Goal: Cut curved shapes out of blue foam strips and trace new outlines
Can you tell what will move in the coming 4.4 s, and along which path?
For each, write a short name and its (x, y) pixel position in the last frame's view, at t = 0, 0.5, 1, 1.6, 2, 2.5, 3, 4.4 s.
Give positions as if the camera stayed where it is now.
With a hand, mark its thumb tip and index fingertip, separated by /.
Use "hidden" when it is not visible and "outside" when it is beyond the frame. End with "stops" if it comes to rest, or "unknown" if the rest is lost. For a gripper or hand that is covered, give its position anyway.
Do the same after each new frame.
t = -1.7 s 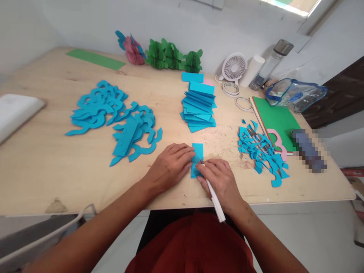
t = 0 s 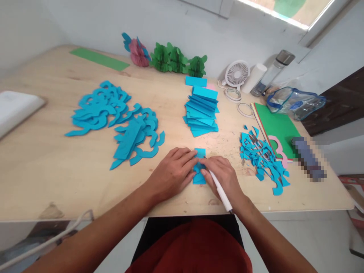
white pen: (220, 190) (216, 196) (216, 196) (216, 195) (212, 194) stops
left hand: (195, 169)/(201, 162) (194, 170)/(200, 162) (194, 170)/(200, 162) (193, 171)/(201, 162) (193, 172)/(200, 162) (192, 172)/(199, 161) (192, 174)/(199, 161) (192, 178)/(199, 161)

